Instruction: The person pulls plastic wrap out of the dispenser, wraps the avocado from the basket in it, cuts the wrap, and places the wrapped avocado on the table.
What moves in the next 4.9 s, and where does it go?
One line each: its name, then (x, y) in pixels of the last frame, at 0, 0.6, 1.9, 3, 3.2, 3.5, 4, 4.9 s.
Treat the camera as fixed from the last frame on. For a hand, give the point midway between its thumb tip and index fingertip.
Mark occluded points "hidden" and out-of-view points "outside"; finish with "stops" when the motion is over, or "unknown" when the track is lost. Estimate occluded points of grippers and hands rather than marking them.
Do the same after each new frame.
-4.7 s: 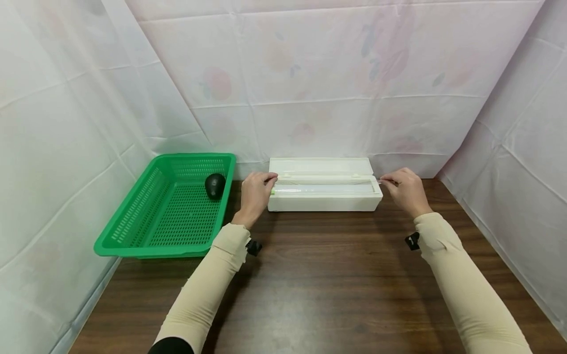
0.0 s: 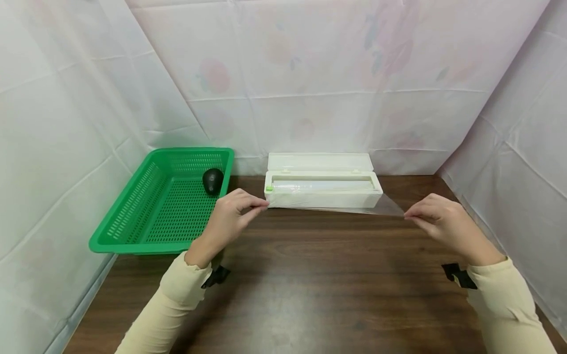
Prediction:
clear plastic wrap: (329, 201) (331, 205) (329, 224) (329, 228) (329, 228) (330, 224) (332, 215) (334, 213)
left hand: (259, 209) (259, 218) (264, 256) (265, 262) (265, 263) (265, 257) (261, 239) (257, 234)
right hand: (402, 219) (398, 226) (390, 261) (387, 266) (386, 266) (391, 261) (403, 242) (409, 239)

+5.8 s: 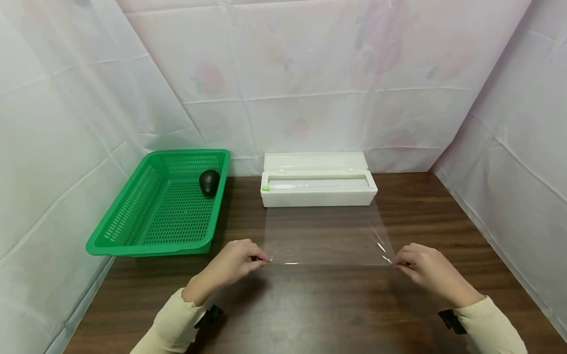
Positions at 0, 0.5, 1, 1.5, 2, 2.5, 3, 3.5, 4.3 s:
left hand: (259, 266) (263, 275) (264, 276) (263, 278) (263, 278) (263, 284) (264, 282) (262, 285) (267, 280)
right hand: (386, 268) (377, 277) (374, 276) (373, 279) (373, 282) (374, 281) (372, 278) (375, 279) (378, 265)

